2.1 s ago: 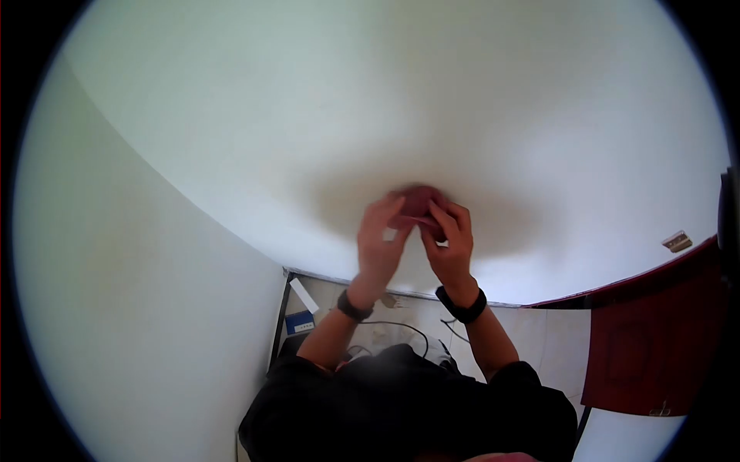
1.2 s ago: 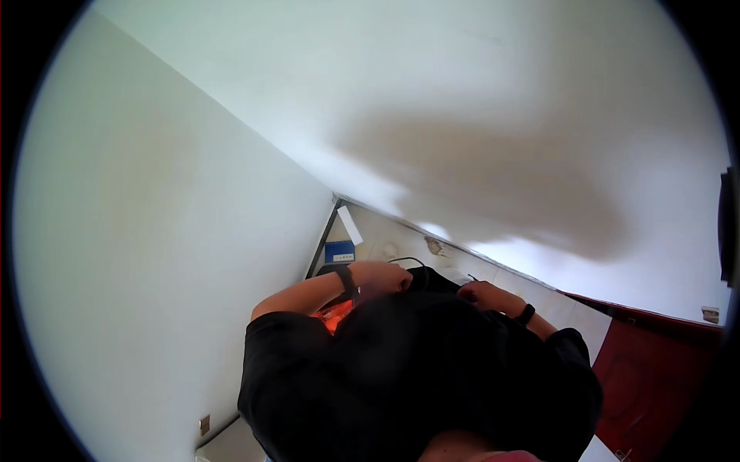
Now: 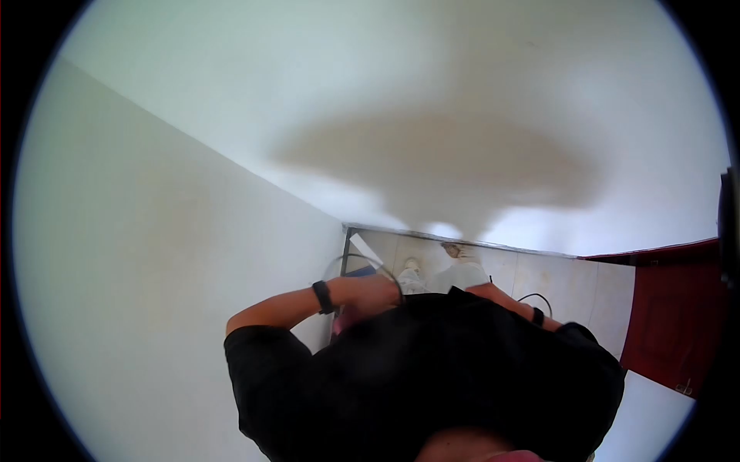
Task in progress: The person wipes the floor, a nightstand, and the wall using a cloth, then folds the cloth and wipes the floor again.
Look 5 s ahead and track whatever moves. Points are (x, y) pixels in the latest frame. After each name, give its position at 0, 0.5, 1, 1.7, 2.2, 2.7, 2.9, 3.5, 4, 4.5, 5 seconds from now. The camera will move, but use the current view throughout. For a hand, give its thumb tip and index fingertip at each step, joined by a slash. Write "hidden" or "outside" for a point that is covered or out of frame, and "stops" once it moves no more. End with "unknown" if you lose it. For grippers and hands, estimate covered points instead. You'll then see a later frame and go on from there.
dark pink cloth: (345, 320) (372, 295) (374, 297) (423, 151) (361, 113) (392, 165) (347, 140) (376, 182) (283, 246) (227, 257) (158, 269)
left hand: (390, 307)/(390, 305) (411, 288)/(410, 289) (407, 281)/(400, 285) (416, 163)/(412, 148) (352, 122)/(346, 104) (389, 169)/(385, 157) (342, 142)/(333, 131) (370, 184)/(365, 171) (287, 247)/(279, 245) (229, 271)/(217, 263) (164, 281)/(147, 284)
right hand: (468, 305)/(465, 303) (475, 282)/(480, 281) (460, 281)/(467, 278) (442, 159)/(427, 140) (380, 119)/(359, 99) (400, 174)/(389, 155) (360, 154)/(343, 131) (390, 194)/(375, 172) (299, 239)/(275, 238) (242, 262)/(214, 245) (171, 267)/(153, 260)

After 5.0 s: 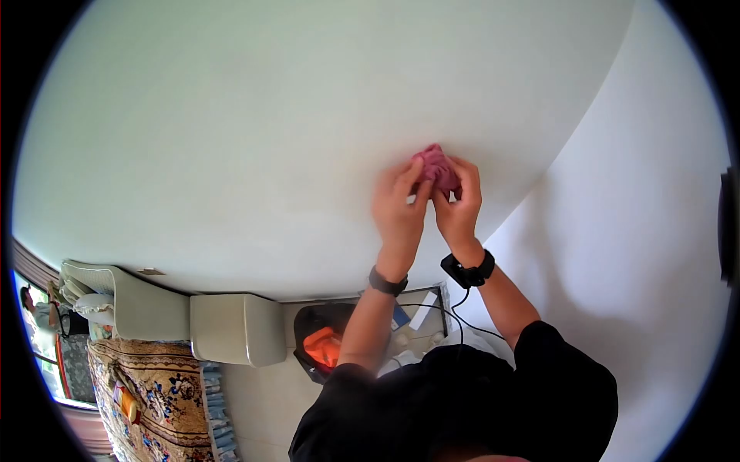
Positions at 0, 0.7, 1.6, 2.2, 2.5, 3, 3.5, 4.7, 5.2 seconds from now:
dark pink cloth: (436, 169) (508, 184) (526, 179) (499, 193) (411, 181) (436, 150) (381, 126) (465, 368) (464, 384)
left hand: (425, 181)/(420, 160) (500, 188)/(502, 173) (522, 187)/(526, 168) (492, 198)/(495, 181) (406, 190)/(400, 167) (420, 160)/(420, 133) (364, 140)/(359, 111) (461, 368)/(457, 366) (460, 384)/(458, 379)
right hand: (436, 181)/(444, 159) (502, 189)/(511, 183) (516, 182)/(525, 182) (487, 198)/(496, 201) (408, 190)/(419, 180) (425, 157)/(444, 139) (382, 137)/(393, 111) (469, 369)/(469, 361) (469, 386)/(467, 377)

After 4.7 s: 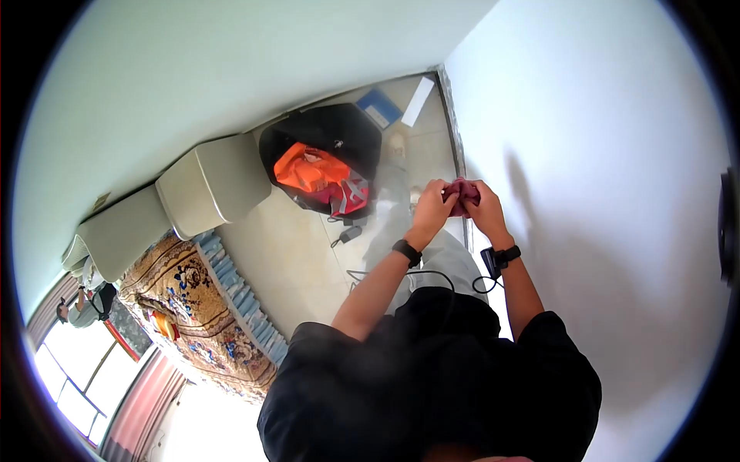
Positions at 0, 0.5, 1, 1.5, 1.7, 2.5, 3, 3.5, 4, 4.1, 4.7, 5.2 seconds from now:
dark pink cloth: (460, 196) (462, 217) (413, 224) (277, 257) (253, 264) (254, 263) (263, 252) (270, 242) (256, 240) (254, 235) (273, 243) (260, 251)
left hand: (455, 195)/(449, 192) (455, 216)/(452, 208) (410, 227)/(406, 218) (272, 257)/(271, 252) (250, 264)/(248, 259) (255, 265)/(251, 259) (263, 253)/(263, 250) (269, 244)/(265, 239) (256, 242)/(253, 238) (254, 236)/(252, 232) (272, 244)/(271, 240) (262, 251)/(259, 247)
right hand: (467, 198)/(466, 186) (469, 220)/(466, 206) (419, 229)/(418, 216) (280, 258)/(282, 248) (255, 268)/(256, 256) (257, 266)/(254, 259) (261, 254)/(261, 250) (275, 241)/(269, 236) (258, 239)/(253, 236) (255, 234)/(252, 231) (279, 243)/(273, 238) (259, 248)/(261, 246)

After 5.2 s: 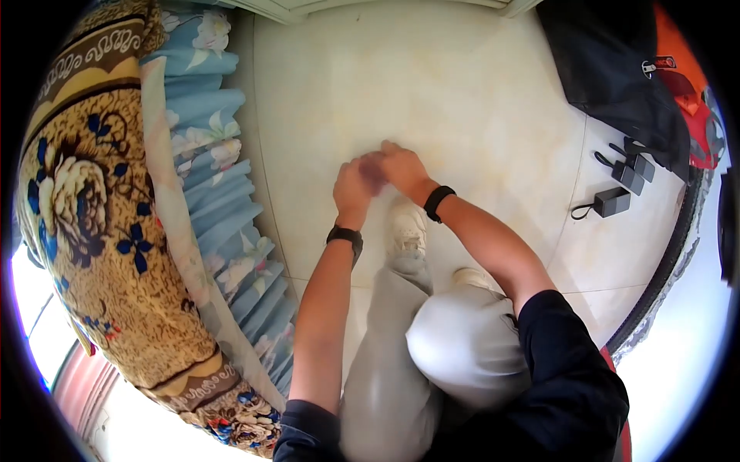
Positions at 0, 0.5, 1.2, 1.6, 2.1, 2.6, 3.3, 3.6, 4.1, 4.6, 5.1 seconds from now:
dark pink cloth: (372, 171) (466, 211) (384, 195) (349, 237) (358, 241) (415, 244) (407, 203) (464, 216) (462, 253) (463, 255) (374, 287)
left hand: (376, 172)/(368, 160) (461, 218)/(460, 213) (379, 202)/(375, 192) (349, 247)/(343, 242) (352, 250)/(354, 245) (402, 247)/(401, 243) (398, 207)/(400, 201) (452, 215)/(452, 214) (450, 255)/(452, 253) (456, 253)/(456, 251) (370, 291)/(369, 286)
right hand: (378, 160)/(382, 157) (474, 215)/(469, 201) (397, 199)/(382, 184) (358, 238)/(349, 230) (370, 239)/(360, 232) (424, 246)/(417, 237) (420, 203)/(408, 195) (471, 220)/(469, 211) (469, 256)/(470, 250) (467, 257)/(467, 251) (381, 288)/(376, 284)

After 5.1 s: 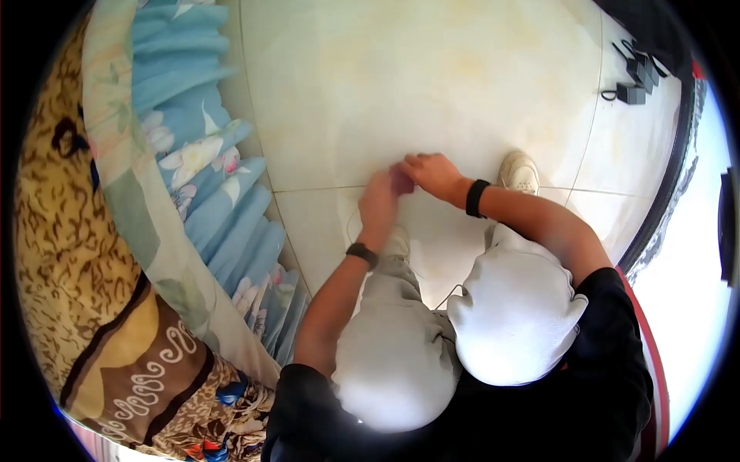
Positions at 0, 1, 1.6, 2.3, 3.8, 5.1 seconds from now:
dark pink cloth: (401, 179) (348, 173) (405, 210) (487, 213) (395, 339) outside
left hand: (393, 189)/(391, 180) (346, 183)/(340, 175) (398, 219)/(396, 210) (472, 216)/(473, 212) (368, 345)/(385, 340) outside
right hand: (414, 176)/(406, 171) (356, 167)/(351, 165) (418, 203)/(409, 199) (493, 215)/(489, 206) (407, 332)/(397, 324) outside

